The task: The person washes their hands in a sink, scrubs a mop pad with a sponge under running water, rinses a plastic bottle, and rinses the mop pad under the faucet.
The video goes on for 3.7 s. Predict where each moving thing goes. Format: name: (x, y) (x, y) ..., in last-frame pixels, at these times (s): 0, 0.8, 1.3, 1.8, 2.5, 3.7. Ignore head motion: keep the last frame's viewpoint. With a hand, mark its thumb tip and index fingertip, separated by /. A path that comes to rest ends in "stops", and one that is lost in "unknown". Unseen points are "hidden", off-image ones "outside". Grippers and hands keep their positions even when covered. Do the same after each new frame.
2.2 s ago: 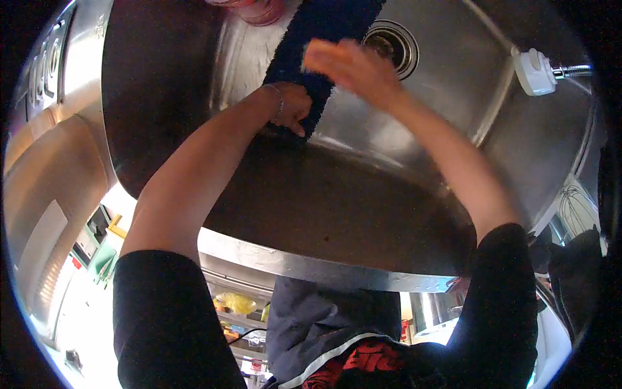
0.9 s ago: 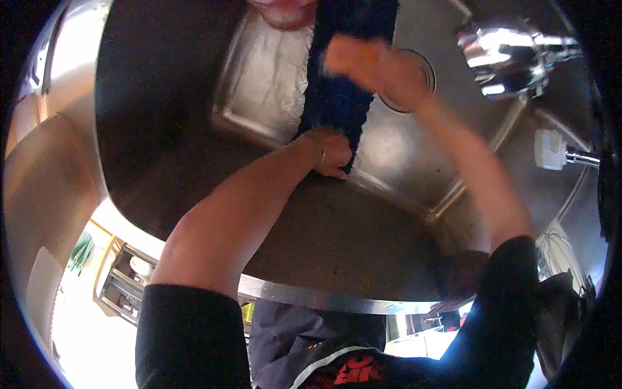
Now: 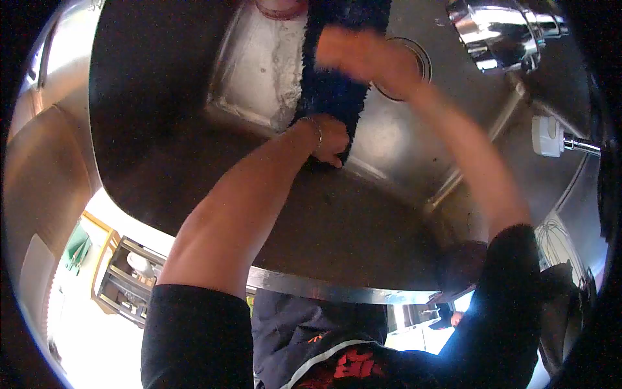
dark blue mop pad: (338, 82) (345, 67) (344, 72) (344, 72) (354, 78) (445, 112)
orange scrub brush: (338, 49) (382, 18) (352, 13) (358, 6) (372, 21) (426, 134)
left hand: (337, 167)/(326, 151) (339, 175)/(332, 160) (338, 172)/(330, 158) (340, 174)/(334, 157) (344, 179)/(336, 160) (392, 187)/(396, 177)
right hand: (352, 49)/(343, 34) (365, 35)/(362, 16) (367, 3)/outside (350, 14)/outside (393, 24)/(402, 15) (443, 128)/(457, 120)

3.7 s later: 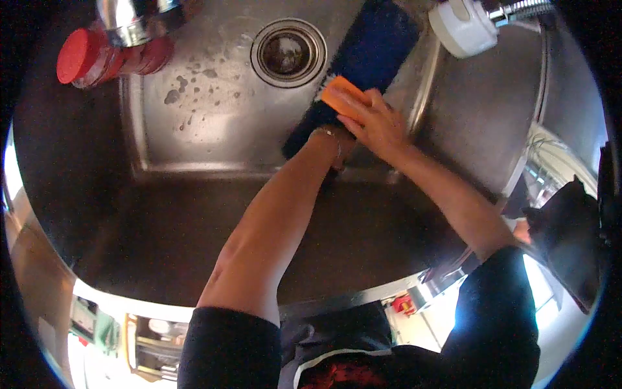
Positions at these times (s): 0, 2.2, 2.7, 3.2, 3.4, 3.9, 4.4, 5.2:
dark blue mop pad: (362, 66) (350, 62) (331, 88) (336, 89) (332, 83) (342, 83) (346, 68) (346, 76)
orange scrub brush: (346, 98) (404, 100) (381, 30) (352, 70) (355, 62) (374, 6) (332, 95) (384, 7)
left hand: (338, 168)/(340, 155) (308, 14)/(297, 2) (306, 169)/(307, 153) (317, 163)/(318, 153) (321, 161)/(322, 149) (335, 178)/(329, 165) (335, 177)/(331, 159) (338, 173)/(334, 160)
right hand: (361, 83)/(375, 67) (411, 101)/(408, 75) (369, 50)/(380, 31) (354, 78)/(359, 64) (372, 23)/(377, 11) (358, 28)/(361, 11) (337, 86)/(342, 65) (367, 20)/outside

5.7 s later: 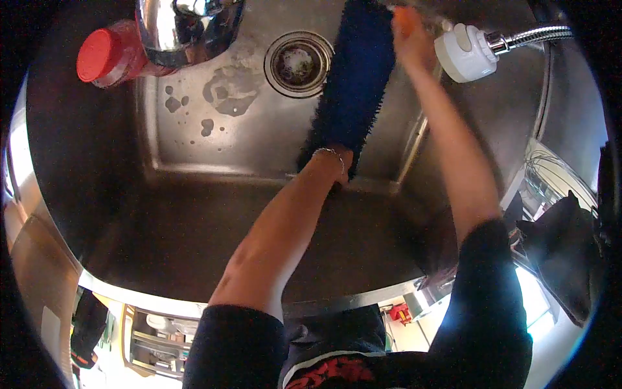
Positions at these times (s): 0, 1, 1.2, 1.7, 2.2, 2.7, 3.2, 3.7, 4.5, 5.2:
dark blue mop pad: (354, 88) (354, 97) (338, 99) (314, 107) (317, 104) (346, 130) (371, 114) (369, 110) (350, 117) (359, 110)
orange scrub brush: (404, 23) (429, 77) (434, 91) stops
left hand: (343, 181)/(339, 169) (334, 186)/(324, 169) (298, 178)/(288, 154) (239, 56)/(249, 60) (272, 148)/(262, 133) (333, 75)/(353, 81) (381, 77)/(366, 76) (288, 66)/(327, 74) (370, 71)/(357, 56) (342, 60)/(326, 66)
right hand: (391, 28)/(406, 12) (429, 30)/(442, 16) unknown

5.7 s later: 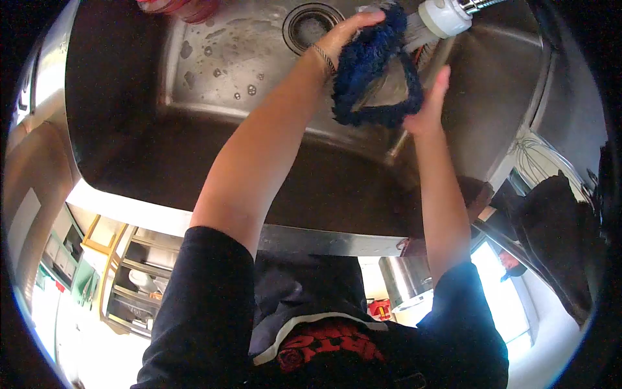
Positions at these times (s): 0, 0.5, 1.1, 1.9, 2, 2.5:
dark blue mop pad: (369, 68) (369, 67) (399, 81) (342, 73) (345, 63) (380, 76)
left hand: (380, 16)/(391, 29) (397, 22)/outside (351, 25)/(383, 46) (349, 51)/(331, 39) (347, 44)/(326, 32) (421, 62)/(406, 30)
right hand: (432, 64)/(388, 59) (334, 71)/(347, 61) (417, 88)/(384, 70) (327, 86)/(336, 80) (333, 78)/(343, 69) (376, 101)/(376, 81)

